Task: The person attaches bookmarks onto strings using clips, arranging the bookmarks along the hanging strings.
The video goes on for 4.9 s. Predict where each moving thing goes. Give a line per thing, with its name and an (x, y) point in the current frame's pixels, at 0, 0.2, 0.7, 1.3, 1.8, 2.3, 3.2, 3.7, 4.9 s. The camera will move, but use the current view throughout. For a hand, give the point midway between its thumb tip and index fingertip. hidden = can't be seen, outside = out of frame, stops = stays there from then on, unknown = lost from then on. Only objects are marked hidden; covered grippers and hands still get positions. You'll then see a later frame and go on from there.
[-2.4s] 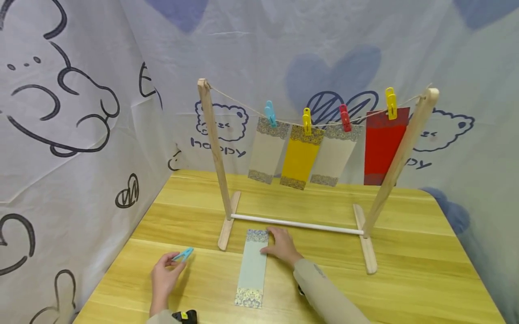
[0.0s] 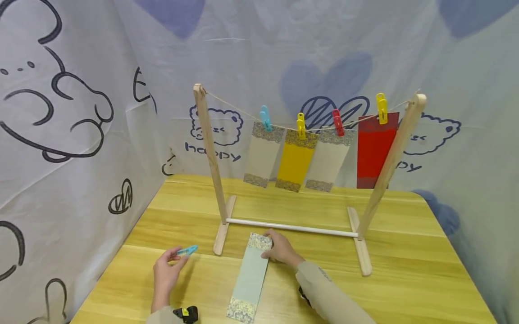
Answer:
pale green bookmark with floral ends: (251, 276) (251, 274) (249, 267) (249, 253) (249, 239) (248, 229) (244, 209) (241, 200) (239, 179)
light blue clothespin: (187, 250) (188, 247) (191, 239) (193, 229) (195, 223) (195, 214) (197, 195) (198, 180) (206, 151)
left hand: (187, 246) (186, 241) (188, 234) (190, 225) (192, 219) (192, 209) (194, 191) (194, 177) (202, 150)
right hand: (260, 241) (260, 235) (259, 229) (259, 219) (260, 207) (259, 200) (256, 185) (254, 177) (252, 159)

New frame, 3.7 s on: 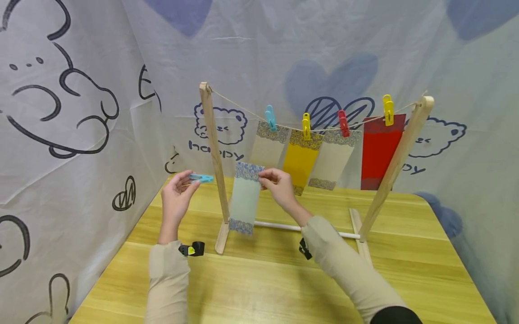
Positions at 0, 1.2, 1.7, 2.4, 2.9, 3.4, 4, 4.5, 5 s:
pale green bookmark with floral ends: (245, 199) (243, 179) (244, 174) (243, 166) (244, 159) (243, 155) stops
light blue clothespin: (202, 178) (211, 149) (216, 135) (218, 122) (223, 112) (229, 101) (233, 98) (236, 101) (239, 109)
left hand: (198, 176) (207, 148) (212, 135) (214, 121) (220, 111) (226, 100) (229, 95) (233, 96) (234, 100)
right hand: (257, 176) (256, 158) (257, 155) (258, 147) (258, 141) stops

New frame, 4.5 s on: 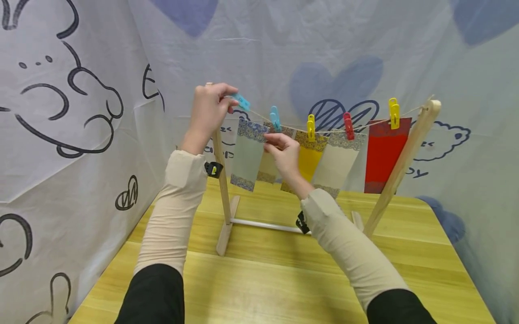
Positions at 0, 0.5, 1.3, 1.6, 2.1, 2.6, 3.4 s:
light blue clothespin: (241, 102) (244, 110) (245, 115) (245, 115) (245, 114) (249, 108) (249, 108)
left hand: (238, 97) (239, 101) (241, 107) (241, 108) (245, 108) (244, 104) (240, 112)
right hand: (262, 141) (262, 141) (262, 138) (263, 137) (264, 137) (264, 144) (282, 152)

